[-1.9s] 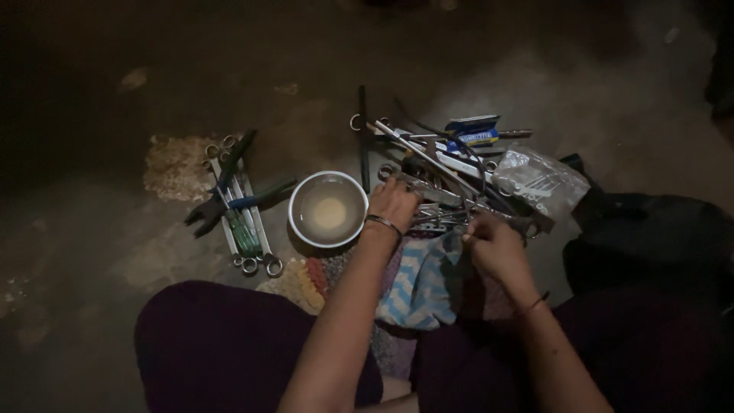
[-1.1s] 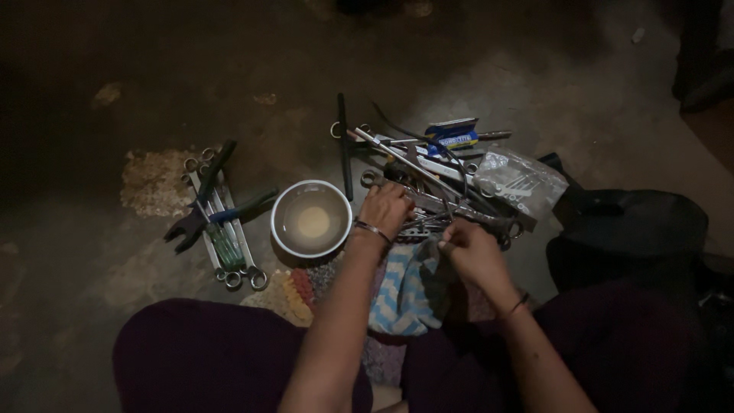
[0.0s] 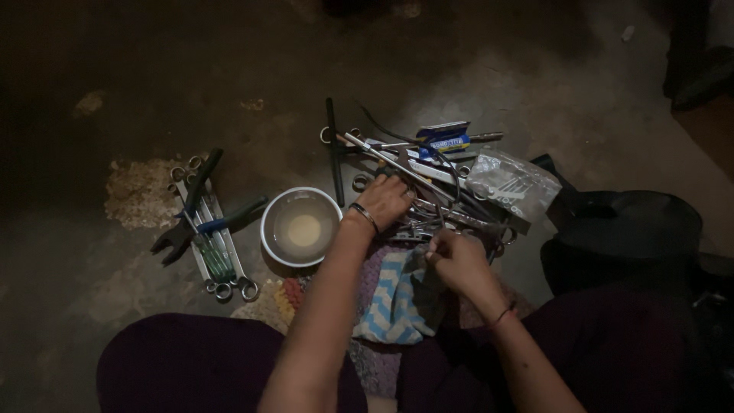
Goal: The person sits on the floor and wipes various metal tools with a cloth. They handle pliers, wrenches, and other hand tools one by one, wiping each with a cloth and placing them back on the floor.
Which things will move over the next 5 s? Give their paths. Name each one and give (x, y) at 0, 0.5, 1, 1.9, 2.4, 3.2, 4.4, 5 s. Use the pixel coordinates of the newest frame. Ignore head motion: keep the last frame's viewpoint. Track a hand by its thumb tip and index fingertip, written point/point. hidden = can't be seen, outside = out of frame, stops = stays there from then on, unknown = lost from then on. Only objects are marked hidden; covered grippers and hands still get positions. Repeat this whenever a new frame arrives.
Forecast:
blue and white zigzag cloth: (399, 297) (406, 297) (405, 263) (423, 266) (395, 285) (400, 274) (392, 282) (395, 288)
curved flat metal tool: hidden (395, 217) (397, 263) (403, 264) (383, 256) (386, 262) (384, 253) (377, 268)
left hand: (403, 203)/(409, 193) (372, 218)/(387, 225) (383, 266)/(400, 268) (384, 270)/(397, 274) (348, 264)/(376, 262) (363, 265)/(380, 267) (346, 256)/(376, 263) (317, 257)/(371, 274)
right hand: (429, 255)/(436, 251) (436, 244)/(439, 238) (419, 245)/(434, 241) (451, 229)/(455, 222) (386, 291)/(378, 275) (412, 268)/(400, 243) (387, 294)/(369, 272) (417, 254)/(410, 240)

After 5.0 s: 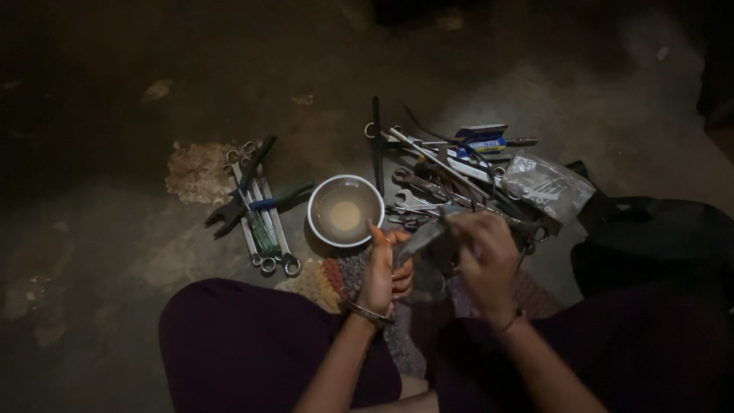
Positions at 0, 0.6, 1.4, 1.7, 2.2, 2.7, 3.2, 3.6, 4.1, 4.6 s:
blue and white zigzag cloth: (434, 262) (431, 264) (443, 259) (445, 261) (433, 292) (431, 295) (427, 298) (439, 247) (445, 256) (434, 284)
curved flat metal tool: (417, 242) (419, 241) (423, 235) (426, 238) (429, 229) (432, 229) (432, 229) (443, 252) (429, 232) (434, 224)
left hand: (363, 227)/(410, 248) (381, 228)/(409, 243) (422, 252)/(421, 264) (434, 263)/(432, 254) (413, 256)/(423, 246) (415, 260)/(424, 246) (416, 261)/(425, 244) (428, 269)/(438, 257) (411, 250)/(424, 249) (408, 247)/(423, 259)
right hand: (457, 232)/(452, 217) (467, 230)/(458, 223) (470, 226)/(472, 205) (455, 246)/(455, 227) (436, 260)/(420, 240) (435, 265)/(421, 240) (438, 272)/(426, 247) (463, 231)/(467, 213) (467, 235)/(467, 225) (428, 248)/(428, 236)

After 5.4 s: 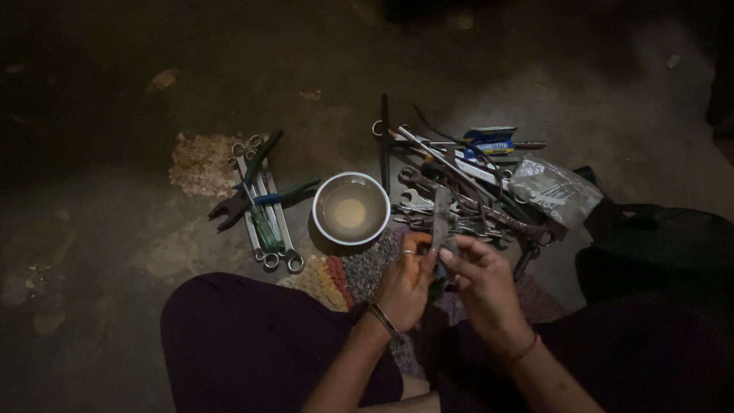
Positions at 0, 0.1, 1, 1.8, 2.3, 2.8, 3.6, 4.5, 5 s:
blue and white zigzag cloth: (443, 280) (444, 280) (444, 247) (446, 271) (446, 248) (444, 279) (444, 253) (441, 251) (438, 258)
curved flat metal tool: (442, 227) (446, 227) (459, 248) (455, 245) (461, 255) (453, 238) (458, 248) (465, 262) (450, 240)
left hand: (431, 252)/(427, 243) (432, 250)/(425, 241) (436, 266)/(438, 266) (427, 264)/(432, 259) (437, 268)/(436, 272) (430, 258)/(434, 263) (438, 264)/(437, 268) (448, 269)/(446, 277) (421, 252)/(425, 274)
right hand: (447, 255)/(446, 240) (452, 249)/(453, 235) (463, 237)/(475, 217) (450, 251)/(457, 238) (473, 227)/(486, 215) (446, 254)/(459, 234) (462, 233)/(478, 215) (482, 224)/(495, 216) (450, 251)/(438, 242)

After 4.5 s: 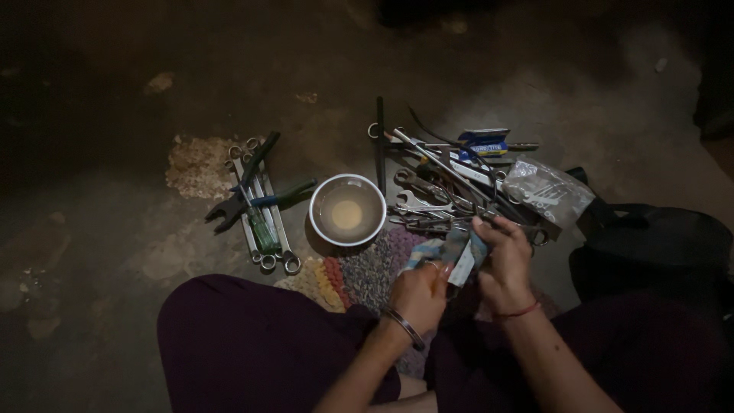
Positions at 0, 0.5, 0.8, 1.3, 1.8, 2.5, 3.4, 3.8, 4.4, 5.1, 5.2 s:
blue and white zigzag cloth: (439, 251) (437, 258) (436, 264) (447, 248) (447, 246) (425, 256) (431, 249) (428, 260) (443, 262) (430, 249) (428, 250)
curved flat metal tool: (463, 262) (448, 239) (446, 238) (451, 255) (457, 255) (449, 252) (450, 277) (451, 274) (424, 236) (449, 251) (446, 251)
left hand: (446, 268)/(444, 276) (420, 252)/(424, 274) (423, 253)/(423, 273) (430, 258)/(429, 281) (438, 262)/(433, 283) (433, 256)/(439, 279) (436, 255)/(411, 220) (438, 280)/(424, 288) (414, 244)/(414, 250) (445, 265)/(443, 256) (439, 260)/(438, 255)
right hand: (480, 224)/(493, 216) (448, 251)/(437, 241) (444, 252)/(438, 240) (468, 235)/(460, 231) (483, 226)/(480, 217) (462, 248)/(467, 240) (451, 266)/(461, 248) (455, 253)/(459, 234) (473, 241)/(461, 219) (474, 229)/(478, 218) (459, 242)/(466, 226)

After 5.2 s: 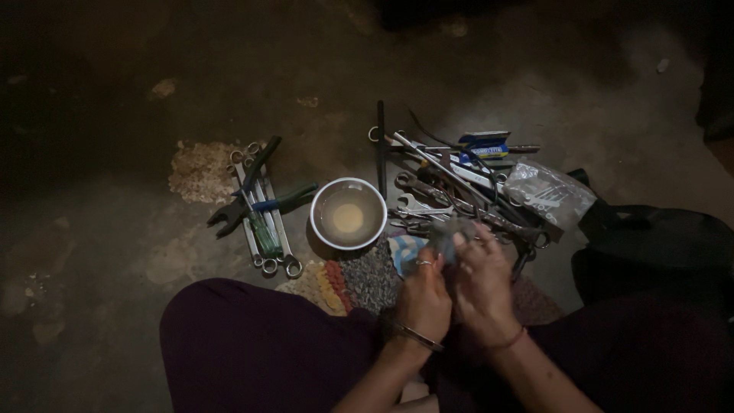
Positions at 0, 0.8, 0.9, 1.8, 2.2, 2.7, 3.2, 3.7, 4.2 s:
blue and white zigzag cloth: (427, 250) (423, 250) (423, 249) (425, 250) (426, 248) (444, 250) (432, 253) stops
right hand: (457, 241)/(465, 226) (447, 245)/(460, 230) (465, 233)/(478, 223) (457, 244)/(474, 225) (453, 252)/(472, 236) (487, 232)/(479, 218) (453, 254)/(452, 237) (462, 242)/(477, 230) (459, 244)/(468, 227)

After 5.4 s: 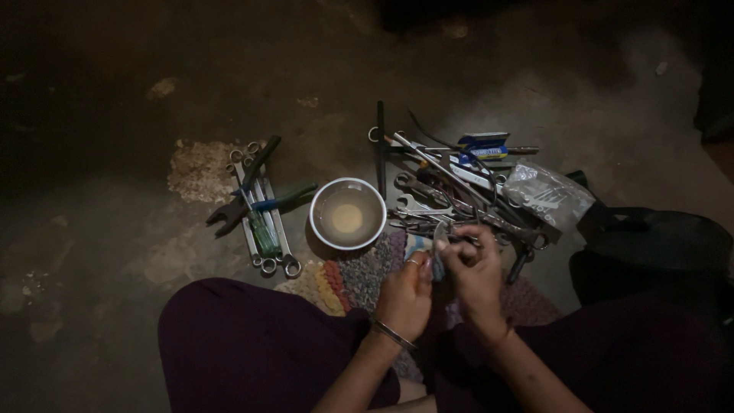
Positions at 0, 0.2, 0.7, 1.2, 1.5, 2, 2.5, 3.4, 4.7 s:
blue and white zigzag cloth: (429, 252) (429, 248) (427, 252) (427, 252) (440, 268) (433, 281) (431, 269) (422, 273) (436, 255)
curved flat metal tool: (438, 244) (432, 241) (437, 243) (439, 246) (419, 233) (419, 233) (426, 239) (421, 235) (444, 252)
left hand: (428, 262)/(429, 259) (419, 252)/(423, 262) (426, 256)/(427, 278) (429, 257)/(429, 272) (418, 258)/(417, 250) (405, 246)/(408, 236) (408, 253)/(413, 287) (394, 249)/(411, 271) (436, 263)/(439, 277)
right hand: (440, 246)/(455, 228) (435, 262)/(452, 233) (437, 248)/(455, 230) (443, 241)/(458, 229) (457, 241)/(469, 227) (429, 268)/(427, 256) (435, 256)/(437, 247) (439, 267)/(423, 247) (458, 239)/(456, 226)

